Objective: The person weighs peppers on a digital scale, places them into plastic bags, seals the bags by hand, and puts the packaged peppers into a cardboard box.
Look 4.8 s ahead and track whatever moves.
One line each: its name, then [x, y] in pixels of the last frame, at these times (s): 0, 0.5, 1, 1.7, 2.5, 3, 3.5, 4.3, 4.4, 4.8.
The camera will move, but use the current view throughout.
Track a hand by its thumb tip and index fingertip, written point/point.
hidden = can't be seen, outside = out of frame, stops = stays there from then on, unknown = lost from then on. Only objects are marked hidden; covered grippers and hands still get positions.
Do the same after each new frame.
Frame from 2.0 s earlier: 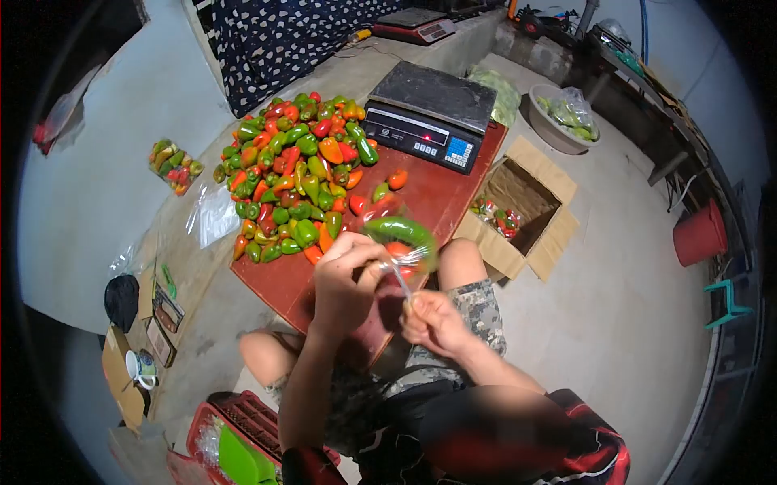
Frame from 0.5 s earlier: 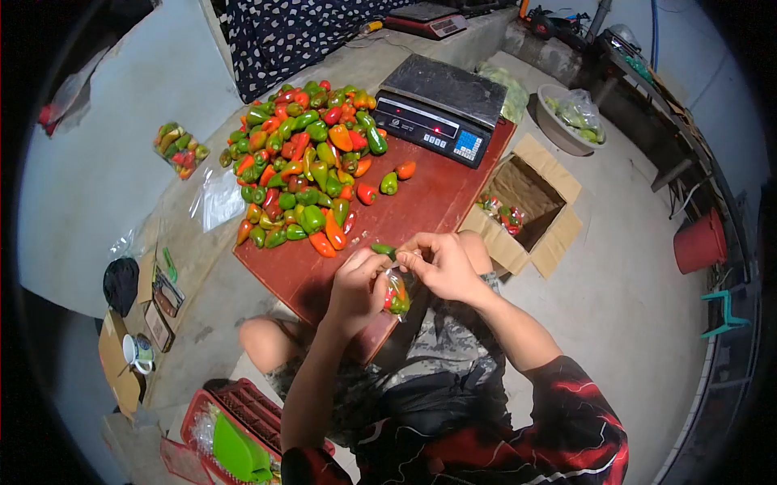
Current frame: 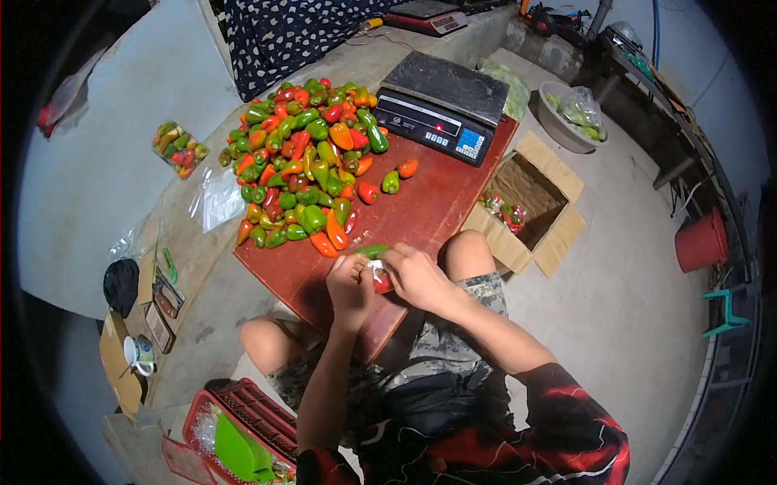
clear bag of peppers: [378, 268] [373, 234] [397, 306] [388, 291] [382, 271] stops
left hand: [364, 269]/[368, 265] [364, 251]/[366, 246] [379, 295]/[382, 288] [375, 275]/[378, 263] [376, 273]/[378, 271] [370, 274]/[372, 270] [378, 280]/[379, 281] [373, 276]/[375, 290] [372, 276]/[374, 288] [384, 273]/[387, 272]
right hand: [388, 269]/[381, 259] [388, 260]/[392, 257] [408, 279]/[407, 275] [393, 264]/[385, 257] [386, 266]/[389, 269] [379, 286]/[379, 268] [388, 286]/[383, 277] [385, 293]/[385, 285] [383, 293]/[383, 284] [390, 281]/[394, 276]

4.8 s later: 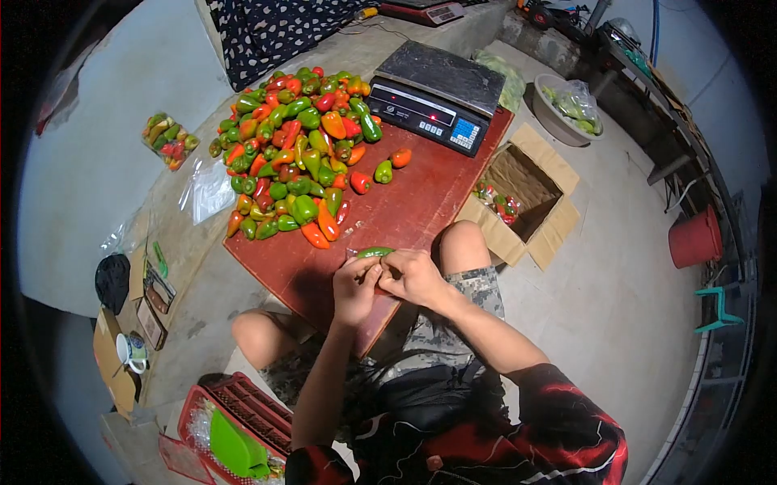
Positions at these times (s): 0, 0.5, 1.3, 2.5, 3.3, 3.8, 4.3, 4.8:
clear bag of peppers: [374, 262] [377, 265] [449, 227] [504, 208] hidden hidden hidden hidden
clear plastic bag: hidden hidden hidden hidden hidden [191, 189] [179, 180] [304, 200]
left hand: [377, 265]/[380, 264] [368, 269]/[367, 260] [331, 273]/[329, 267] [360, 263]/[355, 270] [397, 244]/[400, 237] [330, 227]/[333, 201] [307, 224]/[308, 210] [282, 187]/[261, 165]
right hand: [383, 273]/[387, 268] [384, 276]/[383, 252] [487, 228]/[440, 201] [506, 219]/[517, 225] [403, 132]/[404, 126] [211, 205]/[210, 195] [191, 164]/[201, 168] [301, 160]/[309, 180]

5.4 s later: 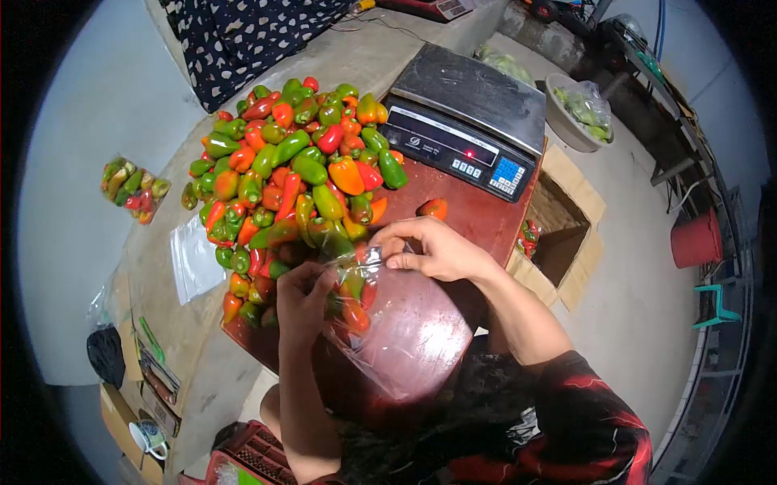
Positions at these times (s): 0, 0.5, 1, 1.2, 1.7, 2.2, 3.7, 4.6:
clear plastic bag: [386, 321] [383, 336] [379, 337] [376, 336] [372, 335] [367, 327] [339, 279] [318, 283]
left hand: [330, 273]/[334, 278] [334, 287]/[334, 293] [335, 290]/[333, 295] [331, 289]/[330, 293] [325, 287]/[328, 291] [302, 277]/[303, 273] [346, 300]/[342, 295] [328, 312]/[340, 306]
right hand: [388, 270]/[373, 243] [378, 274]/[376, 268] [368, 274]/[380, 272] [356, 271]/[375, 282] [363, 283]/[386, 284] [387, 283]/[384, 272] [374, 249]/[378, 237] [409, 247]/[416, 184]

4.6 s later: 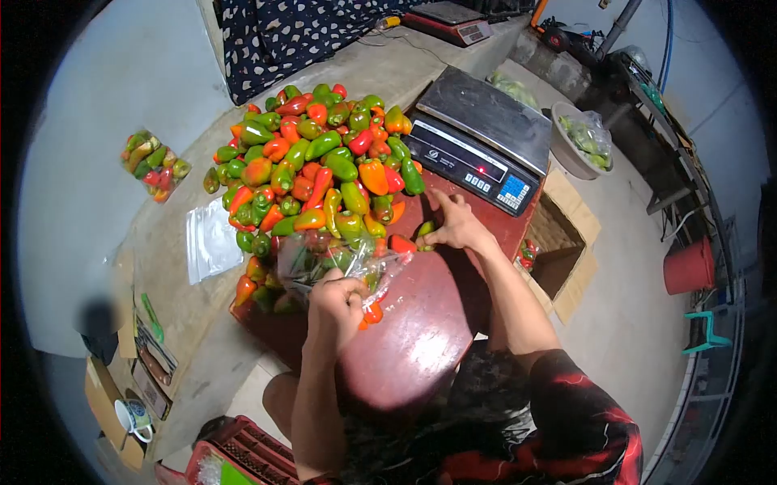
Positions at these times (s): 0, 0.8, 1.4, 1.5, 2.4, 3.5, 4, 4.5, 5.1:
small light green pepper: [425, 235] [409, 209] hidden hidden hidden hidden hidden hidden hidden
dark green pepper: [412, 177] [399, 165] hidden hidden [450, 158] [466, 156] [486, 125] [500, 105] [502, 109]
pointed red pepper: [392, 179] [392, 179] [390, 176] [394, 176] [429, 172] [445, 180] [488, 103] [480, 111] [480, 99]
right hand: [424, 247]/[433, 192] [397, 199]/[400, 156] [388, 198]/[398, 173] [392, 194]/[404, 178] [421, 186]/[435, 165] [445, 194]/[450, 165] [485, 113]/[500, 95] [480, 110]/[499, 95] [496, 117]/[514, 99]

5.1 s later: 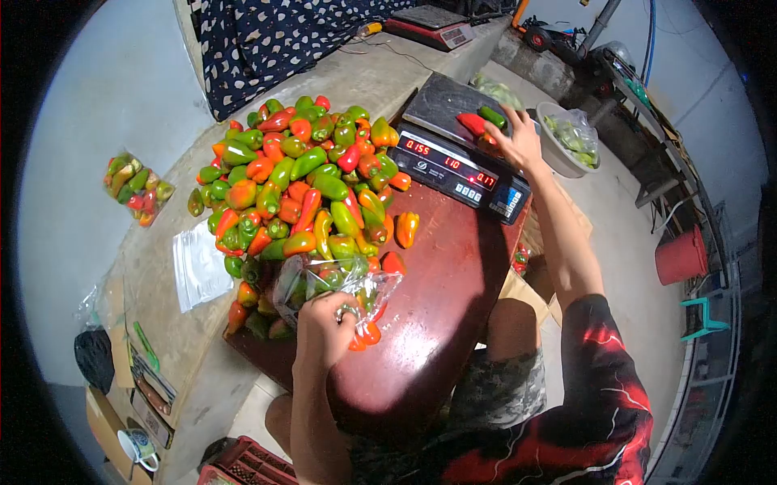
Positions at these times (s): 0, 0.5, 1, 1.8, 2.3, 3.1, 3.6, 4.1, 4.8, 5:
small orange-red pepper: [488, 141] [486, 125] stops
yellow-orange pepper: [407, 228] [407, 228] [407, 228] [405, 233] [450, 127] [398, 180] [410, 223] stops
olive green pepper: [330, 187] [330, 187] [330, 187] [330, 187] [330, 187] [330, 187] [355, 168] [461, 119] stops
right hand: [486, 125]/[503, 105] [471, 130]/[486, 103] [470, 130]/[487, 97] [417, 245]/[407, 217] [448, 141]/[460, 125] [390, 202]/[399, 189] [365, 173]/[367, 159] [465, 133]/[469, 120] [474, 123]/[478, 108] [482, 117]/[490, 105]

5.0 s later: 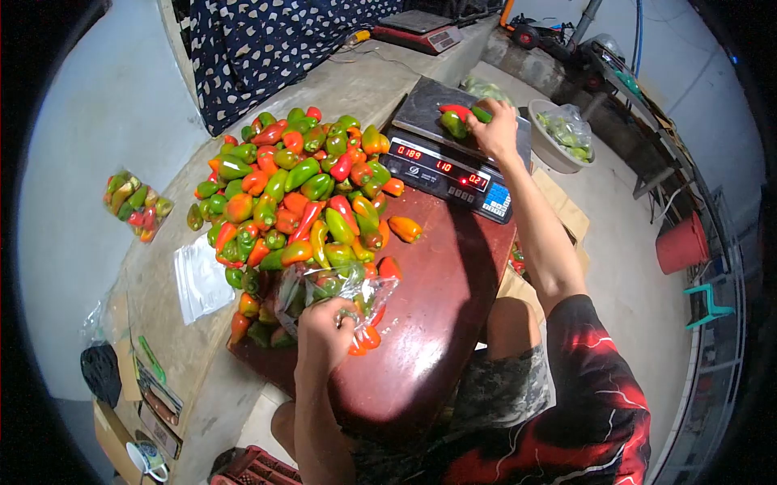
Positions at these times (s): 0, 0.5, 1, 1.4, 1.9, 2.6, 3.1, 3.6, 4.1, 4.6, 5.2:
clear plastic bag: [336, 295] [335, 294] [335, 293] [332, 292] [408, 318] [405, 347] [425, 343] [418, 341] [413, 341] [389, 347] [405, 367]
small orange-red pepper: [474, 128] [474, 128] [486, 182] [495, 246] [501, 341] [485, 334] [475, 330] [465, 370] hidden hidden hidden
small light green pepper: hidden hidden hidden hidden [471, 346] [455, 355] [443, 360] hidden hidden hidden hidden
dark green pepper: [481, 114] [474, 111] [481, 148] [488, 201] [494, 316] [462, 354] [499, 323] [460, 373] [468, 360] hidden hidden
pointed red pepper: [455, 110] [455, 112] [452, 109] [485, 90] [533, 290] [485, 304] [520, 279] [465, 315] [485, 283] [462, 286] [455, 332]
olive green pepper: [453, 124] [452, 120] [452, 119] [479, 102] [545, 324] [491, 332] [524, 306] [486, 331] [496, 309] [474, 313] [486, 341]
left hand: [342, 317]/[349, 307] [343, 318]/[349, 307] [343, 319]/[349, 310] [344, 319]/[350, 313] [431, 349]/[430, 304] [452, 379]/[432, 333] [455, 374]/[425, 317] [456, 376]/[433, 319] [436, 356]/[432, 319] [460, 366]/[441, 314] [474, 374]/[462, 330]
right hand: [470, 119]/[478, 107] [449, 132]/[475, 102] [447, 133]/[465, 108] [465, 111]/[490, 91] [550, 343]/[496, 277] [473, 350]/[466, 309] [514, 316]/[486, 283] [476, 356]/[453, 332] [474, 327]/[469, 311] [450, 348]/[458, 301] [486, 386]/[475, 345]

